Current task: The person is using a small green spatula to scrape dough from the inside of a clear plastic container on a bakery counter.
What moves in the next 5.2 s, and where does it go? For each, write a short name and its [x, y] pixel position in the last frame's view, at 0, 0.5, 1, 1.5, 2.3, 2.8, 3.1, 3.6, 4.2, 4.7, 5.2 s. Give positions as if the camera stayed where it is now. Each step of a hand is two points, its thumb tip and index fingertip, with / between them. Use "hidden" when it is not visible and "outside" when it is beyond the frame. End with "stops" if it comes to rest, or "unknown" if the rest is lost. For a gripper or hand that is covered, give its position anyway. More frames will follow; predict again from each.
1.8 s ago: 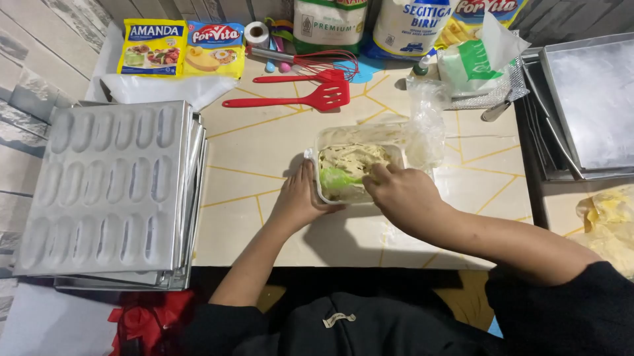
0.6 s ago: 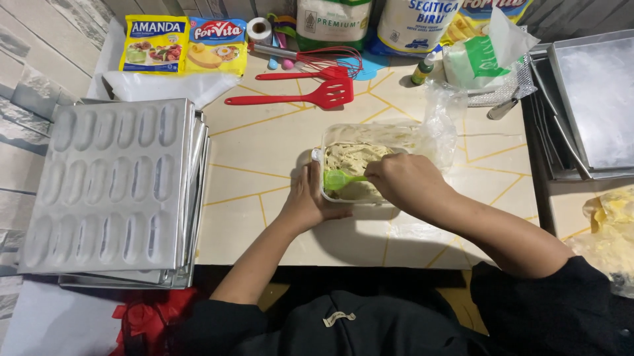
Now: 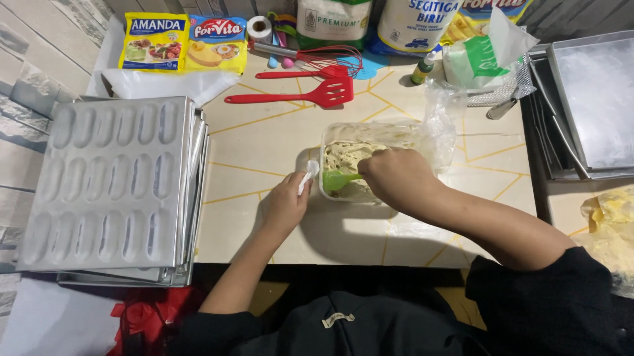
small green spatula: [347, 178] [350, 158] [362, 136] [388, 140] [362, 144] [384, 180] [407, 140] [413, 144] [431, 180] [412, 189] [365, 175]
crumpled white tissue: [309, 174] [313, 174] [315, 182] [320, 188] [320, 188] [321, 189] [321, 190] [321, 189] [320, 187] [322, 186] [325, 183]
left hand: [309, 184]/[308, 181] [314, 181]/[306, 186] [310, 208]/[306, 194] [345, 212]/[314, 181] [340, 214]/[314, 182] [345, 213]/[316, 178] [346, 212]/[316, 179] [346, 214]/[317, 180] [351, 215]/[315, 186] [350, 221]/[319, 186] [348, 220]/[321, 191]
right hand: [370, 177]/[371, 178] [379, 156]/[384, 161] [392, 138]/[391, 138] [436, 157]/[423, 151] [393, 152]/[384, 152] [434, 205]/[417, 198] [451, 163]/[437, 153] [450, 164]/[443, 160] [480, 193]/[470, 207] [429, 183]/[435, 179] [393, 171]/[395, 169]

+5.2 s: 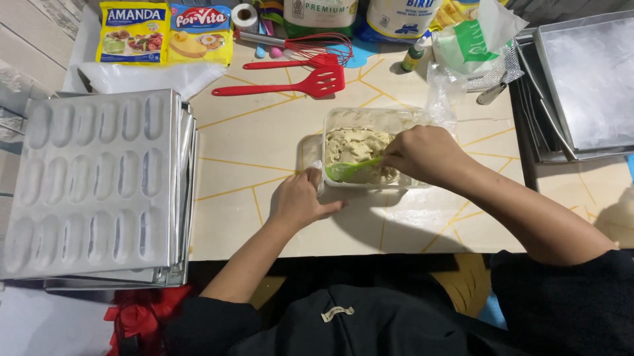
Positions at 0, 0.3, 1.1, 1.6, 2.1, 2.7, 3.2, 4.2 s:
small green spatula: [359, 166] [374, 149] [390, 165] [408, 152] [416, 161] [419, 158] [420, 162] [392, 132]
clear plastic container of dough: [376, 149] [380, 147] [389, 158] [388, 158] [389, 156] [387, 152] [387, 152] [375, 157]
crumpled white tissue: [318, 175] [317, 171] [318, 174] [318, 176] [340, 193] [317, 175] [303, 179] [303, 179]
left hand: [343, 211]/[314, 183] [342, 201]/[303, 140] [354, 213]/[329, 131] [314, 182]/[311, 164] [343, 199]/[316, 169] [309, 167]/[301, 176] [313, 132]/[318, 125] [319, 149]/[316, 141]
right hand: [386, 161]/[388, 158] [413, 146]/[414, 144] [429, 168]/[420, 164] [449, 163]/[441, 157] [452, 181]/[445, 175] [455, 178]/[448, 170] [456, 190]/[450, 181] [435, 158]/[430, 156]

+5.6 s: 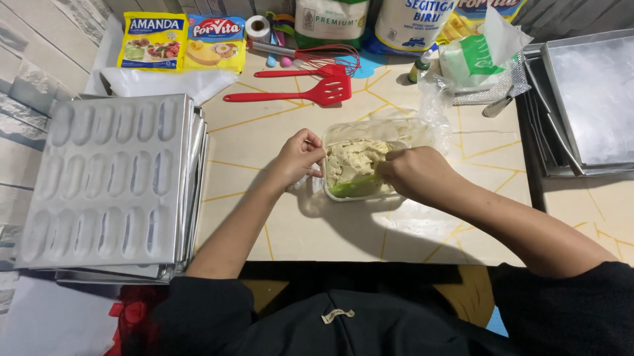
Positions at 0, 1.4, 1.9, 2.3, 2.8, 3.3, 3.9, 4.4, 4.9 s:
small green spatula: [361, 182] [410, 166] [397, 160] [387, 138] [395, 178] [375, 176] [381, 166] [384, 169] [374, 164]
right hand: [386, 174]/[392, 178] [473, 161]/[454, 158] [421, 145]/[423, 153] [418, 137]/[412, 137] [442, 194]/[428, 191] [419, 180]/[405, 184] [432, 165]/[426, 161] [439, 173]/[431, 169] [411, 171]/[398, 167]

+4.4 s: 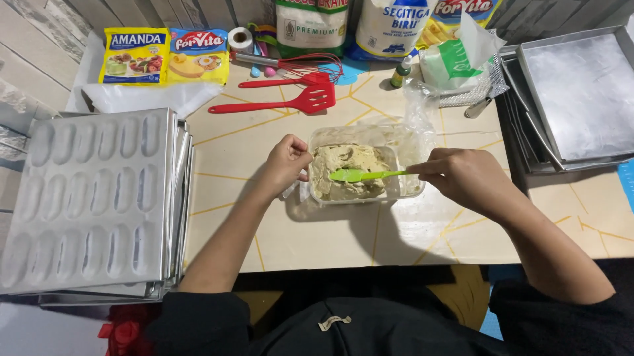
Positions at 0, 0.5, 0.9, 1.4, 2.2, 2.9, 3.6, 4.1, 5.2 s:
small green spatula: [371, 175] [360, 170] [352, 165] [352, 157] [367, 174] [356, 141] [373, 186] [352, 168] [386, 155]
left hand: [309, 159]/[306, 150] [309, 159]/[307, 152] [310, 158]/[306, 150] [307, 159]/[304, 150] [307, 159]/[311, 140] stops
right hand: [423, 176]/[416, 173] [397, 175]/[384, 172] [387, 172]/[380, 167] [384, 171]/[378, 162] [413, 167]/[399, 167] [392, 148]/[383, 143] [410, 181]/[407, 185] [393, 170]/[382, 166] [419, 173]/[412, 166]

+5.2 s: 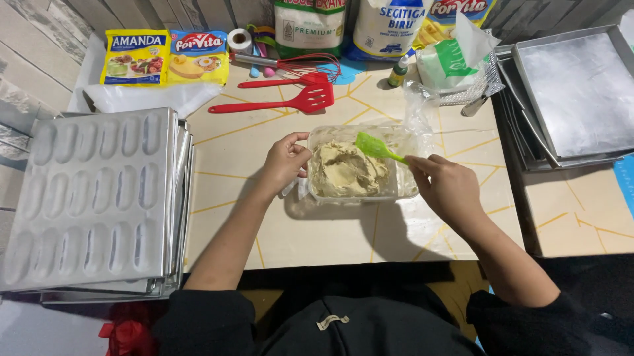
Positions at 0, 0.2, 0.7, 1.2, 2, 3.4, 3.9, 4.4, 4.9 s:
small green spatula: [384, 152] [366, 156] [347, 172] [379, 161] [349, 156] [340, 155] [355, 151] [363, 140] [382, 167]
right hand: [416, 170]/[410, 163] [396, 172]/[388, 165] [390, 194]/[370, 182] [414, 178]/[406, 172] [372, 164]/[367, 160] [380, 173]/[365, 162] [385, 159]/[380, 154] [405, 150]/[394, 147] [424, 168]/[422, 168]

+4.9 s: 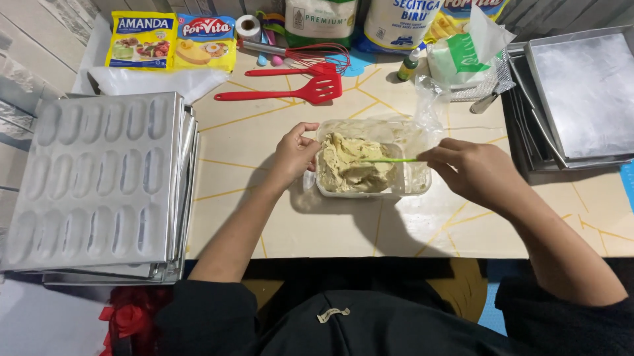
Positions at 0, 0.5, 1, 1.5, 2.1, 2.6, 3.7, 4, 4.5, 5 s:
small green spatula: [390, 160] [356, 185] [369, 141] [350, 187] [337, 154] [353, 145] [359, 157] [372, 165] [370, 161] [344, 155]
right hand: [433, 162]/[431, 163] [395, 186]/[380, 182] [405, 154]/[394, 146] [378, 183]/[380, 189] [367, 169]/[366, 164] [387, 156]/[387, 159] [394, 165]/[382, 161] [424, 175]/[413, 171] [421, 167]/[404, 164] [381, 160]/[366, 157]

